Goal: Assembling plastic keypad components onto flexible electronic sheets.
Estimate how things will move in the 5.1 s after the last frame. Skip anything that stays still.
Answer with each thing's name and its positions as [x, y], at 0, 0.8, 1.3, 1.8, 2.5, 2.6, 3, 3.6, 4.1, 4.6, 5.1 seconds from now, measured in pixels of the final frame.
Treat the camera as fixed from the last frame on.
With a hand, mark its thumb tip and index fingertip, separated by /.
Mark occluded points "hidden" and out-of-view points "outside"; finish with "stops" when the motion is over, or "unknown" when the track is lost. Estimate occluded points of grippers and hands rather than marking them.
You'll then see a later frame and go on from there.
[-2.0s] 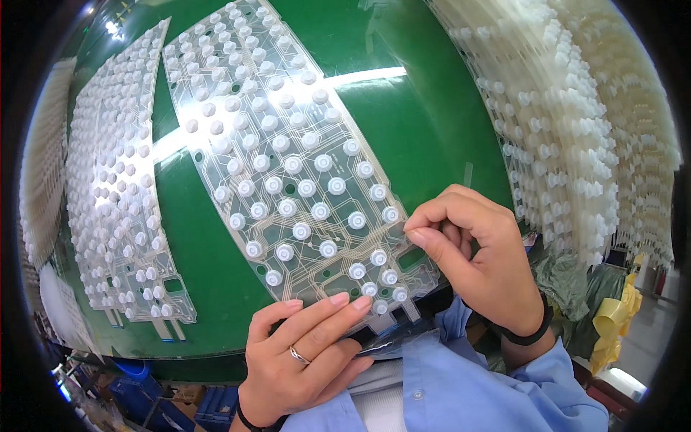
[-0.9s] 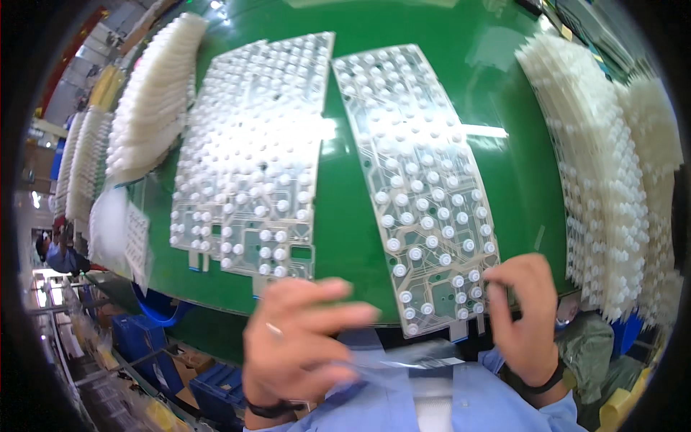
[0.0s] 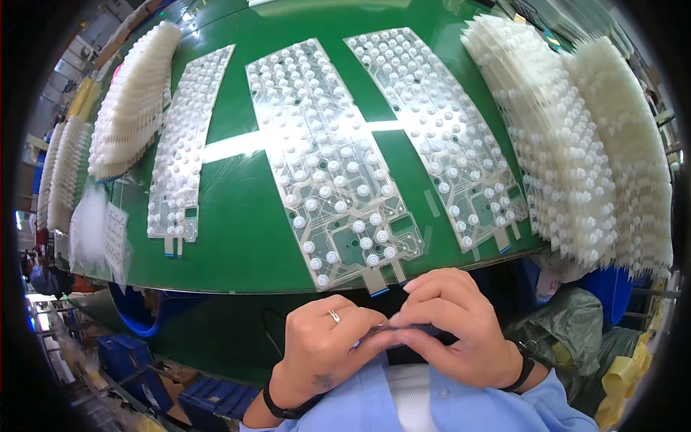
keypad circuit sheet with white domes: [322, 162] [327, 159] [327, 164] [328, 167] [327, 169] [324, 168] [332, 181] [332, 181] [321, 169] [317, 176] [316, 178]
clear sticker backing film: [394, 333] [393, 323] [392, 322] [389, 320] [386, 327] [385, 326] [401, 336] [434, 315] [410, 314] [404, 316] [402, 316]
left hand: [400, 337]/[381, 323] [371, 329]/[336, 323] [375, 335]/[332, 328] [377, 335]/[331, 329] [378, 335]/[334, 327] [375, 335]/[335, 329] [393, 351]/[371, 337] [396, 362]/[364, 356] [386, 335]/[349, 330] stops
right hand: [403, 337]/[402, 320] [433, 252]/[431, 246] [416, 235]/[417, 231] [414, 237]/[414, 233] [411, 240]/[414, 216] [410, 257]/[415, 226] [417, 342]/[411, 319] [455, 334]/[458, 325] [434, 256]/[430, 250] [413, 249]/[411, 245] [414, 249]/[412, 245]

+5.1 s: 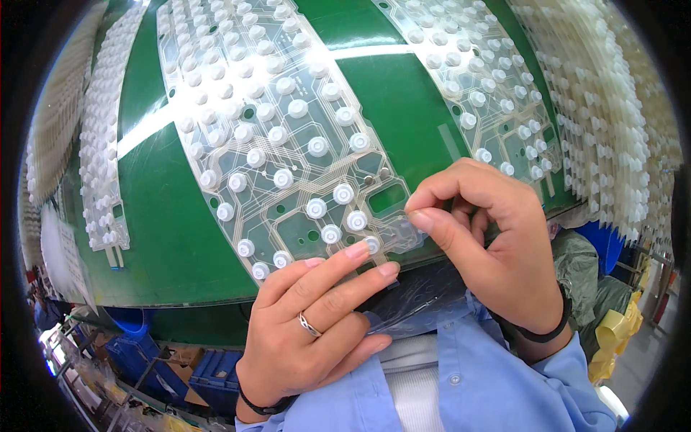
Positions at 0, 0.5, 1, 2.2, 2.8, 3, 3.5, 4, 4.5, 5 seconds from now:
keypad circuit sheet with white domes: [470, 68] [470, 68] [470, 68] [439, 37] outside [249, 23] [398, 2] [478, 21] stops
keypad circuit sheet with white domes: [266, 121] [264, 122] [263, 122] [305, 76] [305, 76] [237, 77] [404, 24] [451, 16] stops
keypad circuit sheet with white domes: [103, 132] [103, 132] [103, 132] [103, 132] [103, 132] [103, 132] [103, 132] [103, 132] [135, 122] [228, 85]
clear sticker backing film: [410, 308] [413, 305] [415, 303] [35, 280] hidden hidden hidden hidden hidden hidden
clear sticker film with metal dots: hidden hidden hidden [41, 287] [41, 287] [41, 287] [57, 278] [108, 391] [358, 357] outside
left hand: [392, 342]/[339, 337] [392, 333]/[343, 331] [383, 326]/[344, 337] [52, 308]/[53, 302] [120, 257]/[99, 235] [299, 302]/[274, 267] [83, 273]/[75, 266] [242, 330]/[182, 305] [238, 243]/[198, 191] [362, 354]/[354, 309]
right hand: [425, 217]/[422, 212] [424, 217]/[418, 210] [432, 224]/[419, 208] [494, 230]/[491, 167] [563, 235]/[565, 173] [355, 260]/[291, 225] [454, 210]/[454, 153] [393, 323]/[382, 198] [433, 285]/[456, 180] [412, 340]/[398, 307]

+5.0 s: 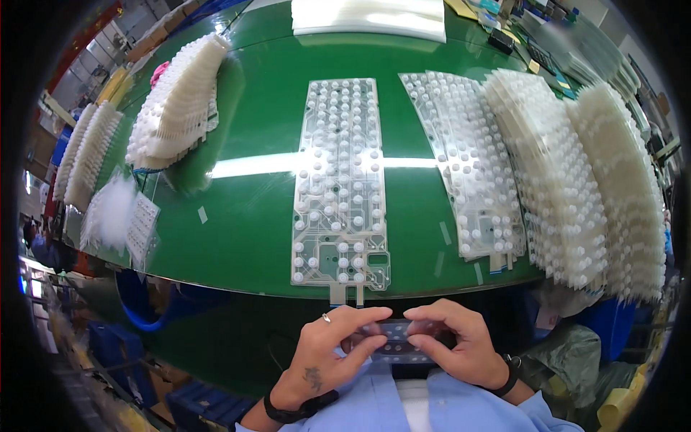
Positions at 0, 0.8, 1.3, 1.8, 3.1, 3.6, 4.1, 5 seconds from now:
keypad circuit sheet with white domes: [341, 178] [341, 178] [341, 178] [357, 190] [357, 201] stops
clear sticker film with metal dots: [395, 340] [391, 345] [393, 328] [402, 315] [402, 315] [404, 315] [403, 314] [396, 319]
left hand: [380, 348]/[383, 310] [356, 351]/[354, 341] [341, 338]/[337, 337] [374, 343]/[368, 336] [376, 343]/[366, 334] [379, 343]/[367, 335] [363, 344]/[354, 342] [367, 349]/[351, 344]
right hand: [414, 342]/[408, 311] [402, 344]/[397, 333] [415, 337]/[417, 327] [426, 281]/[425, 276] [419, 275]/[420, 272] [423, 286]/[426, 249] [427, 340]/[429, 310] [431, 268]/[430, 262]

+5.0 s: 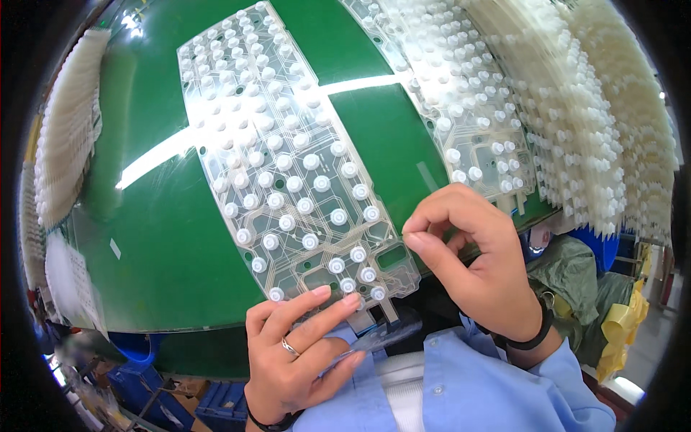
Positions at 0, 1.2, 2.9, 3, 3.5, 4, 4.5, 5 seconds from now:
keypad circuit sheet with white domes: [281, 157] [279, 163] [284, 154] [305, 149] [283, 134] [439, 72] [421, 159] [380, 107]
clear sticker film with metal dots: [383, 337] [381, 339] [372, 384] [285, 379] [85, 278] [69, 305] stops
left hand: [354, 356]/[333, 356] [358, 359]/[333, 359] [339, 366]/[324, 350] [256, 354]/[241, 328] [90, 287]/[74, 283] [379, 221]/[387, 126] [437, 303]/[451, 231] [194, 90]/[195, 32]
right hand: [418, 239]/[416, 231] [409, 239]/[408, 233] [424, 299]/[414, 309] [426, 294]/[417, 307] [406, 262]/[409, 191] [500, 207]/[486, 188] [496, 260]/[484, 234] [553, 249]/[582, 204]

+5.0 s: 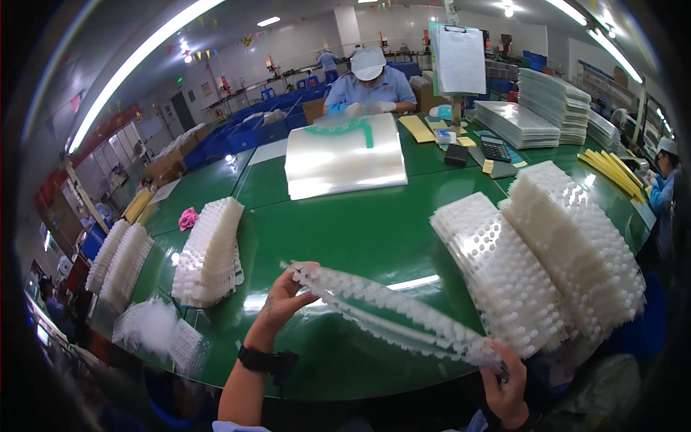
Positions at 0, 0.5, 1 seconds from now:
keypad circuit sheet with white domes: [394, 313] [438, 295] [505, 277]
left hand: [320, 296]/[319, 267] [355, 235]/[349, 211] [472, 197]/[464, 197]
right hand: [482, 369]/[492, 340] [518, 367]/[536, 341] [566, 369]/[566, 360]

